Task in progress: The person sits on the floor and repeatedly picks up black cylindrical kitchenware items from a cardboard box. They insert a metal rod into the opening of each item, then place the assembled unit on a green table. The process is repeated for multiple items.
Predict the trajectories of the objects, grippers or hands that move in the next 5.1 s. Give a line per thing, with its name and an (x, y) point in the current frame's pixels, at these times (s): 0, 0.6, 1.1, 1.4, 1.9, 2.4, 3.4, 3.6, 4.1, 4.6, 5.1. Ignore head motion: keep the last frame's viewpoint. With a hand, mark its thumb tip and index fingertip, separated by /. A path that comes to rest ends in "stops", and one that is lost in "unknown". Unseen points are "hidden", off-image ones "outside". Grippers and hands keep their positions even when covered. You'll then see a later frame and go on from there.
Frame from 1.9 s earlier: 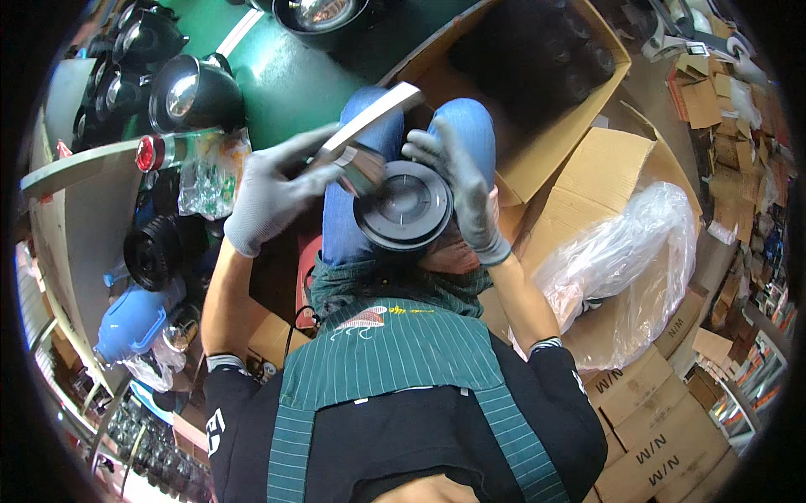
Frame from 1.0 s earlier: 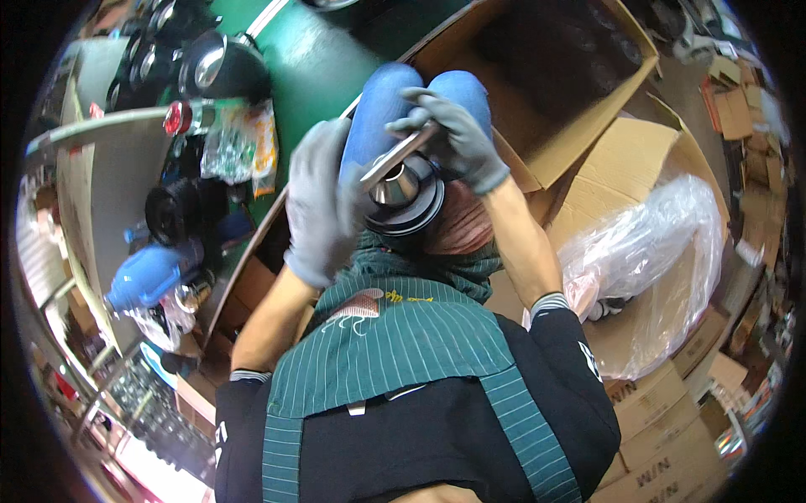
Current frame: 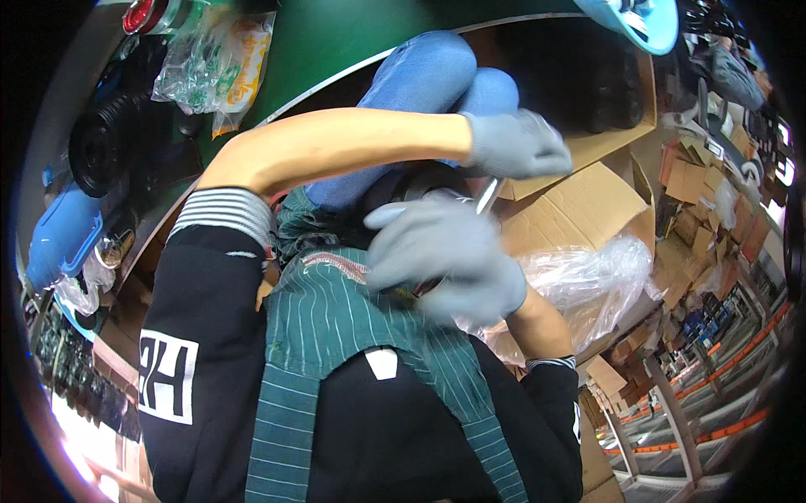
metal T-handle wrench: (486, 197) (454, 173) (421, 151) (406, 163) (437, 152) (323, 18) (320, 35) stops
left hand: (567, 173)/(567, 169) (441, 195)/(422, 190) (439, 183)/(388, 155) (397, 192)/(377, 148) (411, 169)/(390, 135) (327, 38)/(298, 41) unknown
right hand: (415, 292)/(391, 264) (550, 96)/(466, 42) (425, 132)/(423, 124) (425, 143)/(434, 162) (452, 223)/(507, 200) (396, 239)/(450, 179) (532, 19)/outside (459, 81)/(409, 64) (475, 121)/(434, 113) (446, 121)/(425, 101) (493, 173)/(584, 104)

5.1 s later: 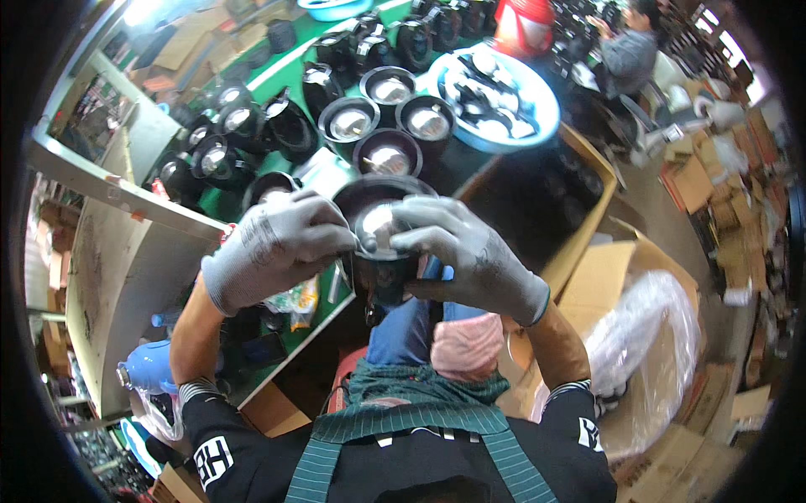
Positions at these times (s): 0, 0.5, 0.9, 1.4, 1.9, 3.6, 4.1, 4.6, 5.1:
black thermos jug: (382, 245) (483, 307) (404, 309) (394, 330) (408, 298) (440, 317) (441, 317) (438, 312) (416, 311)
black round screw-on base cap: hidden hidden hidden hidden (515, 224) (496, 316) (505, 313) (510, 297) (486, 297)
left hand: (334, 257)/(348, 244) (416, 301)/(419, 274) (369, 298)/(374, 287) (383, 345)/(386, 336) (397, 324)/(398, 311) (414, 333)/(427, 309) (408, 328)/(422, 308) (384, 308)/(393, 289) (364, 306)/(369, 281)
right hand: (413, 289)/(398, 243) (505, 342)/(519, 302) (500, 295)/(481, 281) (504, 237)/(523, 220) (498, 237)/(509, 221) (494, 363)/(503, 293) (497, 366)/(505, 296) (511, 302)/(499, 266) (483, 301)/(468, 263)

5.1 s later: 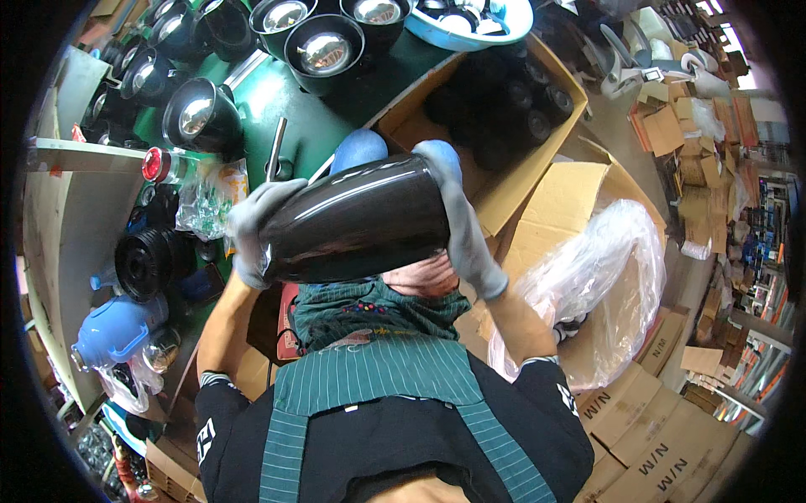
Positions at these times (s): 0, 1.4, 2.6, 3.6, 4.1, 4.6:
metal T-handle wrench: (275, 161) (268, 161) (385, 227) (375, 211) (371, 205) (266, 166)
black thermos jug: (355, 220) (381, 243) (383, 276) (383, 276) (383, 276) (386, 251)
black round screw-on base cap: (441, 201) (378, 219) (377, 252) (377, 252) (377, 252) (397, 230)
left hand: (294, 219)/(299, 188) (283, 176)/(263, 155) (408, 146)/(432, 154) (407, 235)/(380, 237) (361, 225)/(337, 217) (286, 179)/(263, 170)
right hand: (438, 204)/(418, 158) (371, 225)/(373, 179) (405, 336)/(424, 327) (397, 192)/(385, 191) (376, 259)/(405, 204) (399, 260)/(429, 211)

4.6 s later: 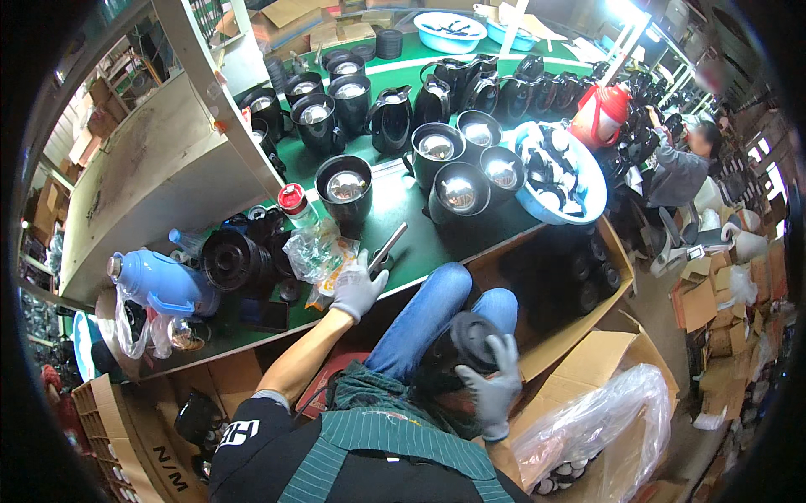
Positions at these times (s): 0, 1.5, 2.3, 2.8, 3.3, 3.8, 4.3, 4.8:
black thermos jug: (453, 358) (397, 121) (397, 121) hidden hidden hidden hidden hidden
black thermos jug: (317, 124) (344, 119) (441, 253) (491, 335) (409, 318) (405, 342) (442, 313) (455, 317)
left hand: (388, 274)/(372, 257) (352, 109)/(350, 98) (392, 263)/(415, 251) (435, 319)/(449, 294) (396, 302)/(398, 299) (403, 321)/(402, 314) (423, 329)/(435, 318) (406, 308)/(412, 285)
right hand: (460, 368)/(495, 340) (441, 308)/(409, 309) (450, 307)/(461, 266) (503, 369)/(521, 346) (556, 281)/(559, 281) (568, 264)/(586, 262) (484, 360)/(503, 305) (499, 340)/(503, 312)

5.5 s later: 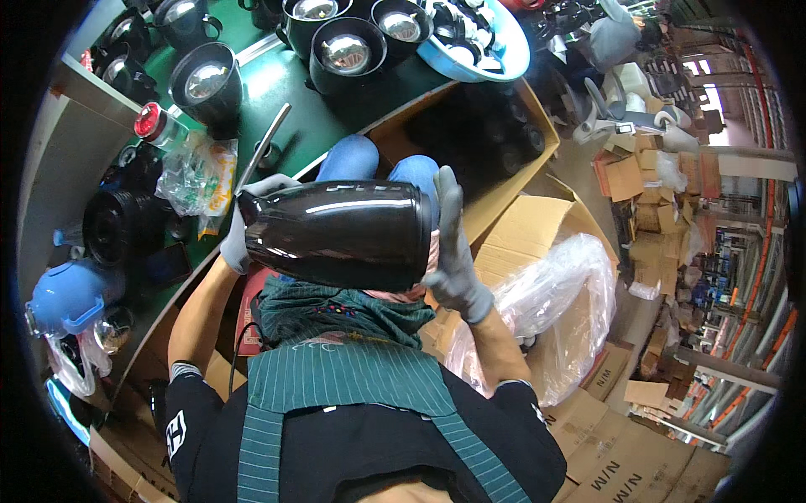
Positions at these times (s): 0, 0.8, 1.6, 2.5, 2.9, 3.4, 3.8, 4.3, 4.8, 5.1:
black thermos jug: (338, 234) (359, 224) (379, 238) (360, 254) (370, 213) (360, 222) (356, 231) (352, 225) (346, 228) (360, 245)
black round screw-on base cap: (424, 235) (457, 218) (456, 239) (454, 265) (455, 207) (454, 225) (465, 251) (447, 242) (432, 226) (437, 231)
left hand: (301, 211)/(307, 195) (252, 186)/(313, 187) (324, 220)/(344, 196) (301, 221)/(324, 217) (317, 197)/(318, 165) (310, 202)/(318, 177) (276, 203)/(292, 190) (304, 193)/(311, 176) (296, 217)/(295, 183) (303, 237)/(314, 202)
right hand: (431, 268)/(433, 191) (473, 236)/(446, 170) (460, 203)/(433, 185) (458, 279)/(457, 196) (486, 188)/(432, 178) (467, 230)/(452, 178) (450, 300)/(467, 201) (437, 289)/(457, 193) (449, 220)/(429, 186) (439, 212)/(418, 188)

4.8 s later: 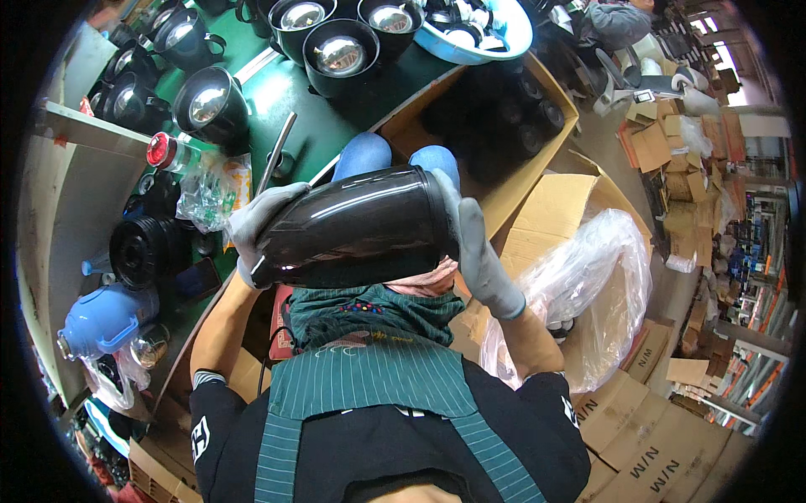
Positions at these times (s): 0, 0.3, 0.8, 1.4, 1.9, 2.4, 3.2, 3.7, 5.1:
black thermos jug: (355, 229) (373, 243) (358, 262) (346, 201) (369, 205) (388, 228) (354, 236) (371, 245) (392, 236)
black round screw-on base cap: (443, 216) (451, 221) (439, 271) (430, 183) (452, 190) (459, 213) (447, 230) (458, 235) (395, 216)
left hand: (305, 224)/(300, 191) (314, 243)/(319, 207) (314, 245)/(335, 225) (297, 209)/(307, 186) (318, 194)/(317, 163) (325, 220)/(344, 190) (314, 213)/(318, 183) (326, 241)/(326, 194) (284, 167)/(271, 140)
right hand: (459, 208)/(437, 175) (450, 201)/(427, 179) (415, 347)/(409, 249) (491, 205)/(474, 157) (453, 180)/(444, 139) (456, 171)/(420, 169) (440, 250)/(450, 169) (446, 237)/(446, 180) (398, 257)/(403, 172)

